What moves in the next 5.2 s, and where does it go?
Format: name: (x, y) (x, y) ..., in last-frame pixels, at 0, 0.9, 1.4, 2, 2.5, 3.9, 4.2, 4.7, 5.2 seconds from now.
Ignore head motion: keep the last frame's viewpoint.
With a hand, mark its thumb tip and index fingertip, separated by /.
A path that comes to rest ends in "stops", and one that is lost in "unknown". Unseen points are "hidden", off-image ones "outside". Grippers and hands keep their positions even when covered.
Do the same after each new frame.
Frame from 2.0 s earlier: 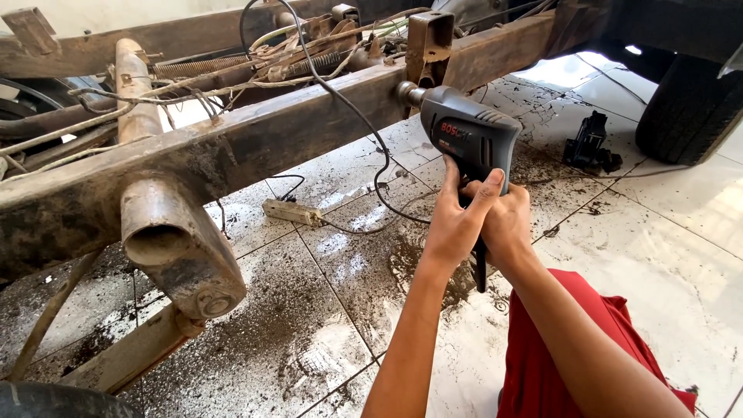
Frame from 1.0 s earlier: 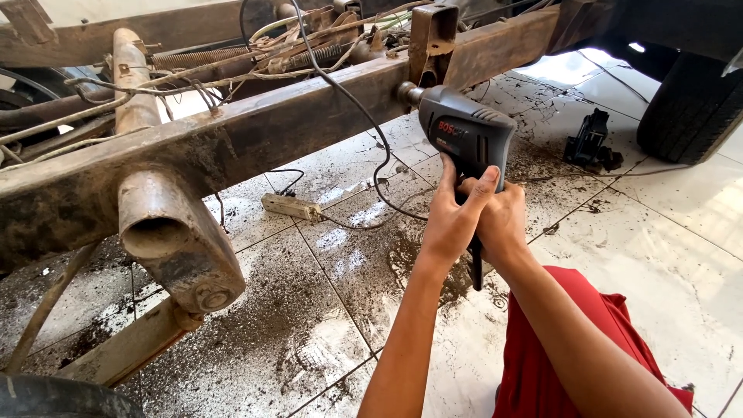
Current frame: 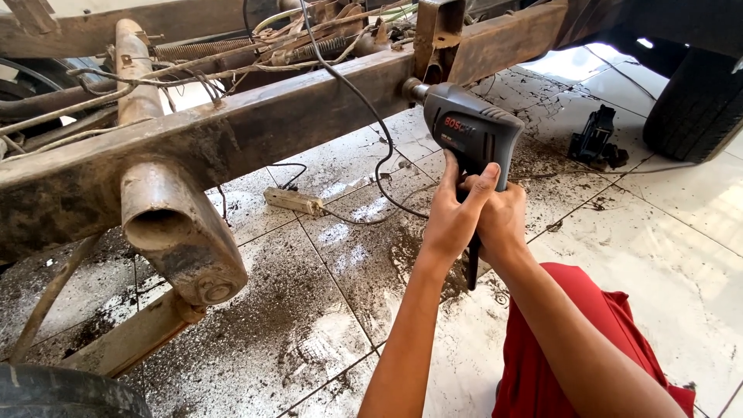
dark grey corded Bosch drill with wire brush: (470, 130) (470, 128) (462, 149) (468, 128) (469, 125) (480, 103) (480, 107) (478, 108) (476, 99)
left hand: (494, 173)/(468, 143) (435, 129)/(446, 151) (447, 109)/(456, 142) (453, 93)/(470, 123) (460, 95)/(472, 126) (469, 73)/(485, 102) (467, 79)/(481, 110) (466, 78)/(478, 104) (461, 68)/(476, 96)
right hand: (472, 180)/(466, 196) (463, 179)/(455, 191) (451, 185)/(441, 198) (460, 178)/(458, 194) (458, 180)/(454, 192) (466, 164)/(461, 175) (468, 165)/(462, 179) (465, 170)/(461, 183) (462, 159)/(461, 171)

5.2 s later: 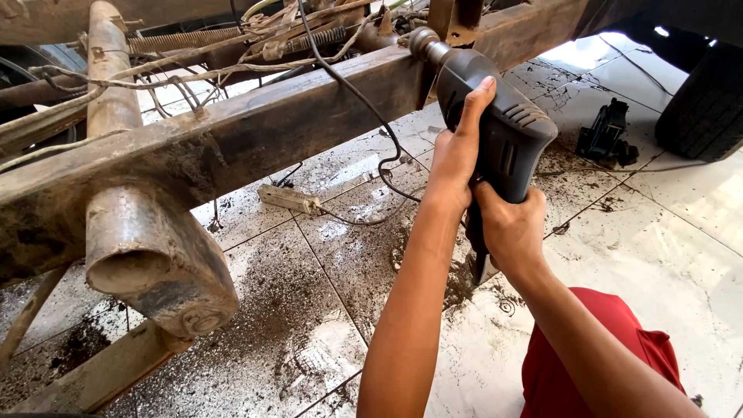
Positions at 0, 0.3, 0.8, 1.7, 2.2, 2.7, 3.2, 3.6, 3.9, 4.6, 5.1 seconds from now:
dark grey corded Bosch drill with wire brush: (499, 120) (501, 124) (499, 137) (492, 160) (493, 160) (499, 158) (496, 160) (496, 154) (493, 167) (495, 169) (489, 176)
left hand: (488, 90)/(497, 112) (491, 95)/(499, 117) (491, 109)/(502, 132) (482, 140)/(492, 160) (483, 137)/(492, 160) (503, 135)/(495, 155) (498, 138)/(489, 158) (501, 130)/(492, 151) (494, 146)/(486, 164) (495, 147)/(488, 167) (490, 152)/(484, 174)
right hand: (481, 186)/(478, 197) (484, 191)/(480, 204) (486, 200)/(481, 215) (481, 222)/(478, 241) (479, 221)/(475, 241) (479, 211)/(468, 216) (473, 213)/(463, 218) (474, 208)/(465, 210) (472, 217)/(464, 222) (473, 218)/(465, 225) (471, 223)/(465, 230)

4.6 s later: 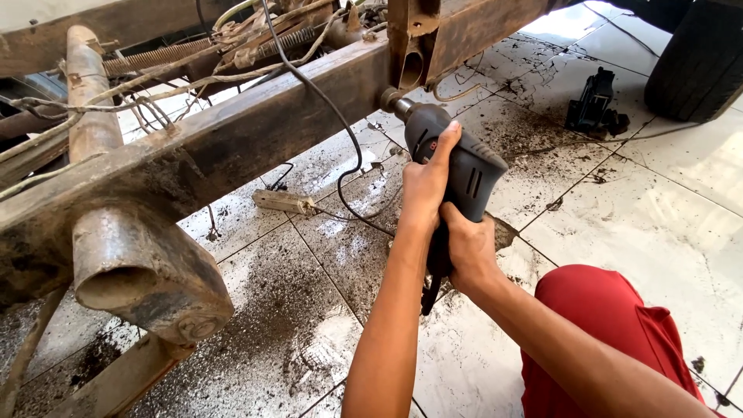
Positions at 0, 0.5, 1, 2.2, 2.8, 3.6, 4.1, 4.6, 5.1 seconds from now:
dark grey corded Bosch drill with wire brush: (460, 154) (456, 161) (458, 148) (448, 190) (445, 185) (521, 135) (507, 123) (484, 113) (485, 113)
left hand: (455, 132)/(456, 153) (452, 137)/(453, 160) (452, 126)/(456, 151) (436, 169)/(454, 192) (443, 161)/(451, 170) (531, 106)/(519, 120) (513, 94)/(501, 111) (485, 81)/(479, 99) (488, 83)/(479, 100)
right hand: (443, 205)/(438, 213) (442, 210)/(438, 217) (441, 202)/(438, 207) (447, 249)/(447, 262) (422, 241)/(439, 227) (510, 183)/(529, 158) (498, 172)/(510, 146) (473, 159)/(490, 136) (474, 160)/(490, 138)

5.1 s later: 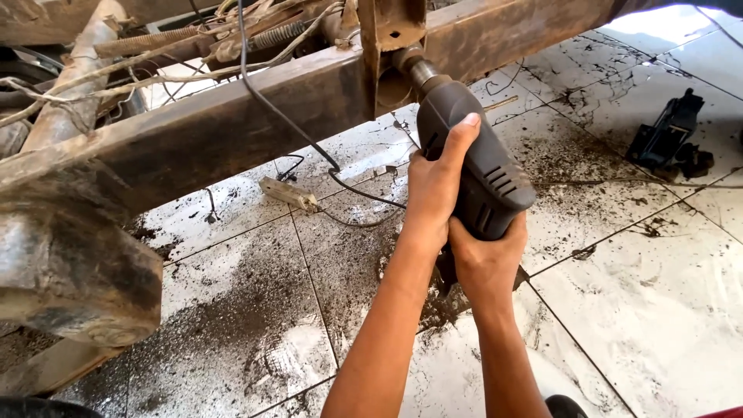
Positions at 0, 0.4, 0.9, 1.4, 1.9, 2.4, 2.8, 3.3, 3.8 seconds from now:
dark grey corded Bosch drill with wire brush: (476, 157) (477, 156) (473, 156) (470, 160) (472, 161) (476, 159) (485, 163) (559, 165) (493, 171)
left hand: (471, 125)/(476, 136) (472, 125)/(480, 140) (471, 127)/(471, 144) (471, 130)/(467, 145) (472, 135)/(466, 148) (480, 130)/(476, 143) (488, 139)/(485, 151) (573, 141)/(563, 152) (487, 137)/(485, 148)
right hand: (451, 214)/(483, 187) (455, 214)/(483, 188) (446, 212)/(475, 185) (441, 214)/(474, 188) (444, 215)/(474, 192) (447, 214)/(479, 190) (453, 218)/(488, 192) (524, 224)/(558, 202) (479, 231)/(504, 194)

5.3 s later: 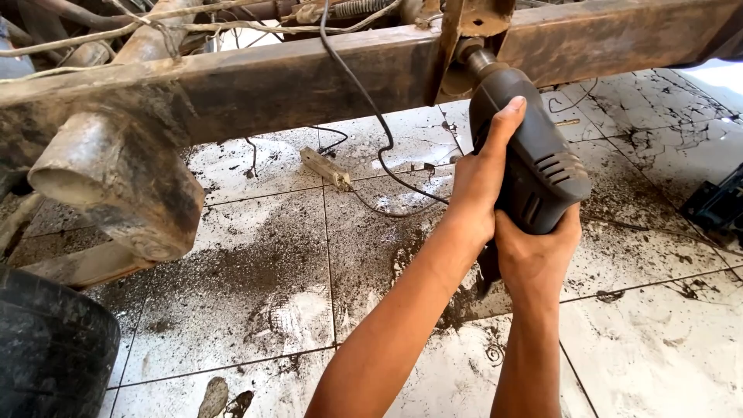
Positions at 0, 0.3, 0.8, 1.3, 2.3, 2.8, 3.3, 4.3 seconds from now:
dark grey corded Bosch drill with wire brush: (527, 146) (526, 147) (528, 147) (534, 142) (582, 138) (560, 93) (550, 83) (543, 88)
left hand: (518, 113)/(527, 139) (517, 111)/(529, 142) (517, 111)/(527, 141) (525, 108)/(531, 140) (555, 100)/(576, 149) (540, 67)/(569, 114) (539, 51)/(551, 106) (531, 60)/(546, 98)
right hand: (497, 206)/(534, 176) (497, 206)/(535, 176) (500, 206)/(533, 178) (504, 200)/(541, 171) (547, 212)/(602, 167) (520, 164)/(579, 125) (511, 146)/(565, 111) (506, 150)/(558, 116)

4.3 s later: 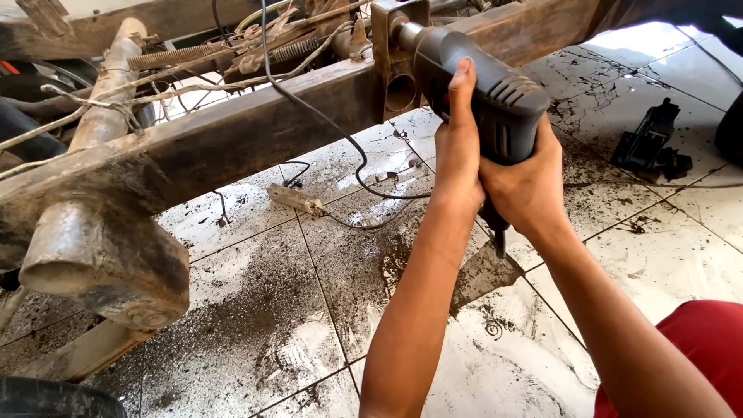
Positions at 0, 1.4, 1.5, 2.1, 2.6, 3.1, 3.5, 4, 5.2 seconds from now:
dark grey corded Bosch drill with wire brush: (483, 93) (507, 97) (510, 101) (512, 107) (504, 108) (503, 110) (505, 113) (512, 111) (504, 102)
left hand: (469, 74)/(487, 99) (490, 78)/(511, 96) (496, 82)/(514, 101) (503, 87)/(521, 102) (494, 89)/(510, 106) (493, 92)/(512, 109) (496, 95)/(513, 108) (507, 92)/(520, 116) (483, 84)/(517, 99)
right hand: (467, 151)/(501, 114) (488, 154)/(525, 115) (489, 157)/(527, 119) (494, 166)/(530, 130) (485, 167)/(521, 131) (483, 170)/(517, 133) (484, 173)/(516, 138) (485, 172)/(514, 147) (480, 159)/(518, 115)

